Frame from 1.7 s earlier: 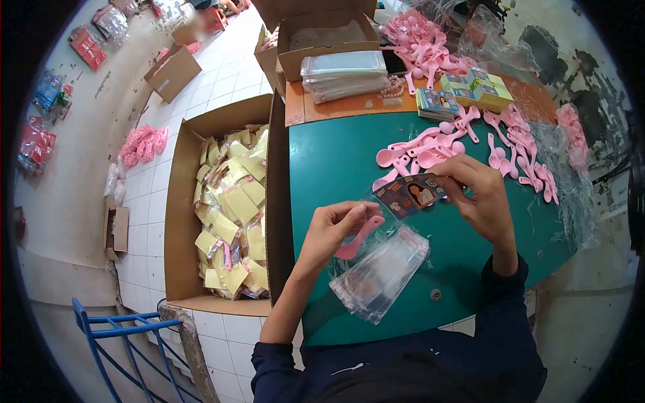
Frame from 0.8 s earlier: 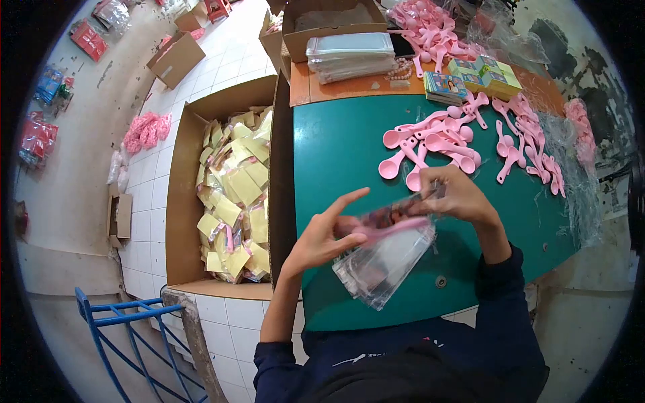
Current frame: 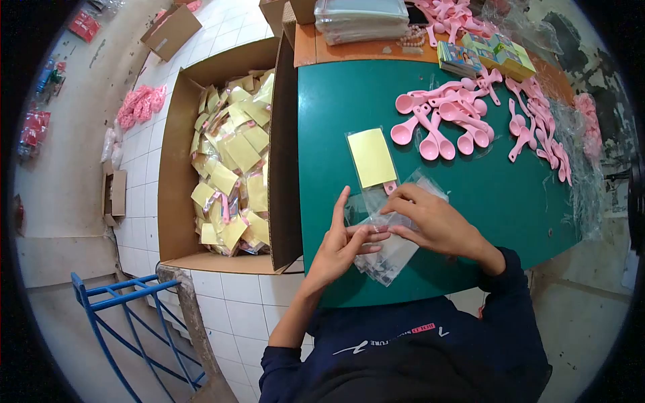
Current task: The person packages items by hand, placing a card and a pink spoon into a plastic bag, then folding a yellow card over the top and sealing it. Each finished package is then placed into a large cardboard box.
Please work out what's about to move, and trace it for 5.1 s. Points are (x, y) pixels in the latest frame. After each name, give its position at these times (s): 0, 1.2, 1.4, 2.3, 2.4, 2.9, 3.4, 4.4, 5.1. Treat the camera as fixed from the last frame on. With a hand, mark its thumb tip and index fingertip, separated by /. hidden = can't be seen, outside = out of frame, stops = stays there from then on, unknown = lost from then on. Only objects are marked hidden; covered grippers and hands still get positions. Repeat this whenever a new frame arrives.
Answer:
printed card with yellow back: (371, 156) (369, 177) (375, 188) (379, 205) (379, 205) (372, 151) (344, 65) stops
clear plastic bag: (373, 167) (372, 188) (377, 198) (379, 210) (379, 209) (373, 159) (347, 69) stops
pink plastic spoon: (389, 185) (389, 206) (394, 217) (398, 236) (397, 236) (395, 185) (363, 80) stops
pink plastic spoon: (434, 133) (434, 133) (434, 133) (434, 133) (434, 133) (434, 133) (448, 133) (451, 170) (447, 169)
left hand: (365, 225)/(346, 190) (368, 223)/(382, 212) (361, 238)/(375, 227) (371, 240)/(364, 232) (369, 241)/(365, 234) (364, 183)/(359, 154) (408, 196)/(406, 183) (399, 207)/(390, 191) (403, 199)/(399, 178)
right hand: (395, 232)/(389, 209) (433, 216)/(432, 189) (407, 227)/(402, 215) (406, 227)/(409, 225) (408, 228)/(410, 224) (416, 177)/(412, 153) (446, 129)/(447, 123) (476, 159)/(479, 142) (467, 158)/(484, 139)

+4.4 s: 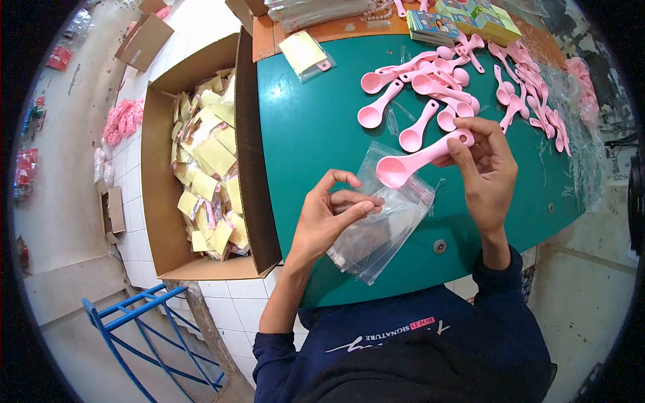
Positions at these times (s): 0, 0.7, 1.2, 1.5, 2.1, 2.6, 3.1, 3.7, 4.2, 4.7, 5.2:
printed card with yellow back: hidden hidden hidden (425, 16) (425, 16) (439, 19) (415, 118) (414, 151) (412, 142) (410, 148) (384, 192)
clear plastic bag: (375, 186) (374, 182) (370, 178) (371, 179) (355, 166) (340, 171) (350, 183) (355, 186) (354, 179) (360, 175) (377, 191)
pink plastic spoon: (421, 158) (413, 160) (413, 152) (414, 156) (344, 183) (334, 193) (348, 196) (355, 194) (352, 187) (361, 187) (376, 206)
left hand: (369, 202)/(358, 185) (369, 194)/(367, 170) (369, 188)/(369, 170) (369, 186)/(372, 168) (315, 173)/(355, 175) (317, 148)/(345, 149) (354, 153)/(371, 157) (358, 165)/(370, 174) (354, 157)/(368, 164) (361, 161)/(371, 161) (384, 195)/(377, 140)
right hand: (451, 142)/(454, 120) (438, 143)/(458, 118) (437, 134)/(460, 112) (435, 137)/(459, 114) (425, 16)/(422, 15) (455, 13)/(463, 15) (444, 113)/(440, 103) (446, 137)/(440, 124) (442, 127)/(437, 120) (436, 140)/(430, 128) (411, 201)/(386, 185)

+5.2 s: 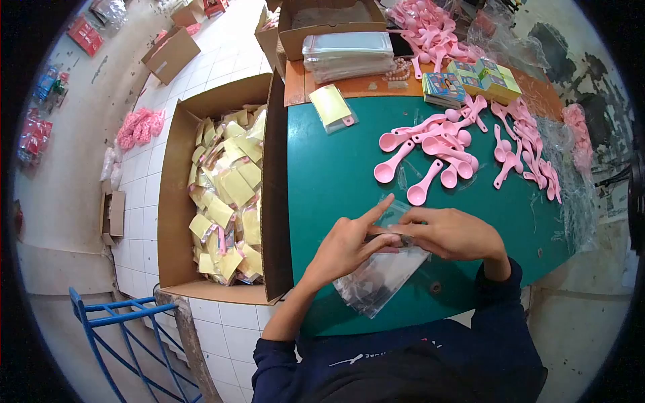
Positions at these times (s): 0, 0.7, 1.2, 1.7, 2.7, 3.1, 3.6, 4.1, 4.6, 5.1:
printed card with yellow back: (393, 238) (382, 254) (362, 228) (364, 228) (359, 229) (367, 234) (368, 241) (363, 244) (350, 178) (319, 114)
clear plastic bag: (388, 237) (389, 254) (368, 237) (364, 235) (360, 238) (369, 243) (369, 244) (364, 246) (351, 183) (319, 117)
pink plastic spoon: (386, 249) (389, 266) (383, 249) (370, 256) (368, 258) (382, 263) (388, 270) (382, 271) (370, 211) (326, 136)
pink plastic spoon: (424, 183) (424, 183) (424, 183) (424, 183) (424, 183) (424, 183) (424, 183) (424, 183) (424, 183) (431, 198)
left hand: (393, 240)/(391, 195) (359, 275)/(356, 227) (354, 256)/(335, 219) (352, 276)/(334, 243) (349, 280)/(363, 248) (361, 289)/(375, 275) (361, 282)/(358, 278) (357, 271)/(347, 263) (343, 215)/(327, 182) (376, 230)/(373, 204)
right hand: (415, 245)/(396, 232) (413, 252)/(418, 247) (388, 261)/(380, 220) (382, 258)/(381, 241) (484, 205)/(477, 194) (387, 280)/(385, 263) (395, 270)/(396, 265) (386, 261)/(393, 260) (408, 203)/(403, 180) (451, 200)/(448, 188)

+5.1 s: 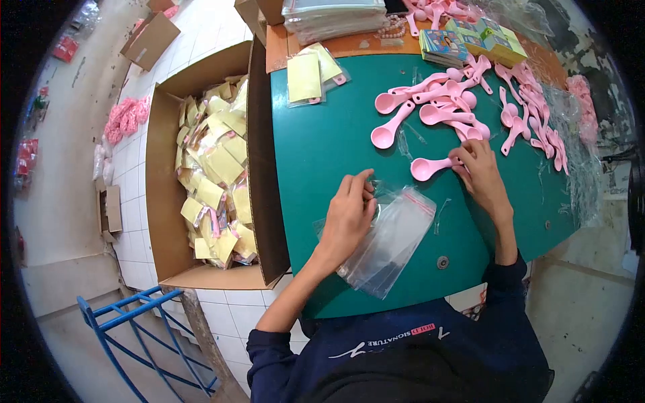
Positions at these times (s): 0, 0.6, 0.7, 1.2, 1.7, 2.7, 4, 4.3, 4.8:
printed card with yellow back: (441, 44) (441, 44) (441, 44) (441, 44) (441, 44) (413, 176) (406, 205) (407, 210) (396, 226)
clear plastic bag: hidden (379, 210) (372, 225) (391, 236) (382, 203) (357, 237) (367, 234) (369, 235) (384, 228)
pink plastic spoon: (435, 165) (432, 175) (431, 196) (408, 238) (371, 223) (352, 247) (370, 239) (371, 238) (377, 248)
left hand: (377, 203)/(372, 174) (384, 219)/(369, 180) (389, 233)/(375, 189) (399, 241)/(392, 196) (363, 187)/(387, 176) (353, 208)/(374, 209) (370, 221)/(379, 211) (370, 223)/(378, 216) (384, 231)/(391, 195)
right hand: (458, 168)/(454, 154) (468, 170)/(466, 163) (470, 173)/(468, 165) (425, 211)/(430, 196) (450, 48)/(448, 50) (453, 185)/(443, 152) (448, 202)/(436, 187) (445, 206)/(433, 192) (418, 231)/(409, 214)

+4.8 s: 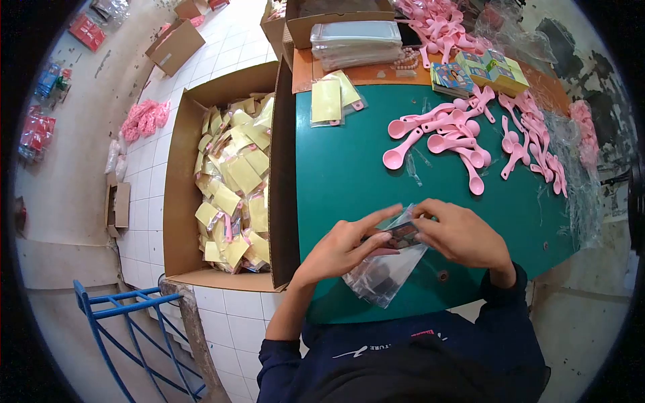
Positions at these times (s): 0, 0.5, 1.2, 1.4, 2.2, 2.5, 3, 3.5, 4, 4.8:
printed card with yellow back: (401, 235) (385, 237) (374, 223) (370, 222) (374, 225) (376, 226) (374, 218) (378, 223) (379, 220) (376, 214)
clear plastic bag: (391, 235) (390, 238) (372, 232) (369, 232) (374, 234) (377, 235) (374, 228) (381, 232) (380, 222) (377, 217)
left hand: (390, 236)/(398, 206) (364, 259)/(364, 210) (367, 270)/(346, 232) (357, 275)/(341, 241) (357, 273)/(362, 247) (370, 273)/(356, 240) (369, 272)/(376, 259) (367, 278)/(368, 263) (369, 264)/(365, 258) (365, 252)/(358, 224)
right hand: (421, 239)/(413, 224) (420, 244)/(425, 235) (389, 252)/(381, 229) (389, 243)/(383, 222) (377, 288)/(377, 277) (382, 295)/(381, 284) (490, 203)/(491, 180) (396, 264)/(399, 254) (398, 249)/(401, 248) (397, 237)/(395, 218)

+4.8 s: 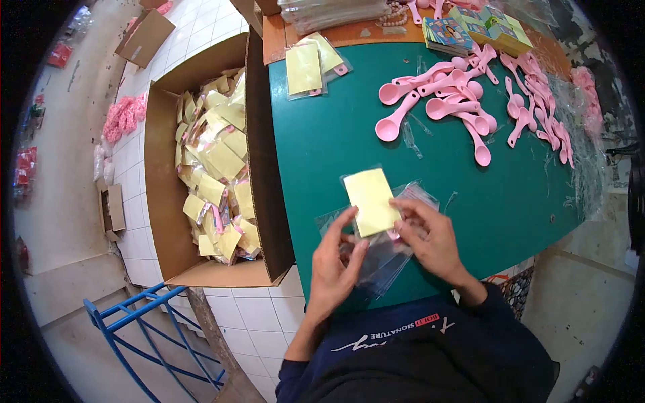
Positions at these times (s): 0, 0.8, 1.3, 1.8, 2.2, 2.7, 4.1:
printed card with yellow back: (372, 201) (354, 91) stops
clear plastic bag: (373, 205) (356, 97) stops
pink plastic spoon: (394, 234) (375, 116) stops
pink plastic spoon: (396, 118) (438, 141) (442, 210) (434, 221) (441, 225) (418, 238) (368, 221)
clear plastic bag: hidden hidden (386, 224) (400, 233) (389, 230) (399, 238) (371, 210)
printed card with yellow back: hidden (460, 38) (460, 38) (460, 38) (460, 38) (460, 38) (427, 153)
left hand: (362, 242)/(352, 210) (391, 213)/(386, 203) (391, 232)/(382, 201) (394, 240)/(392, 214) (396, 242)/(396, 213) (407, 231)/(406, 204) (367, 176)/(384, 176)
right hand: (398, 223)/(394, 202) (469, 152)/(464, 144) (462, 200)/(463, 188) (453, 207)/(453, 194) (463, 207)/(460, 193) (434, 223)/(431, 204) (458, 145)/(455, 127)

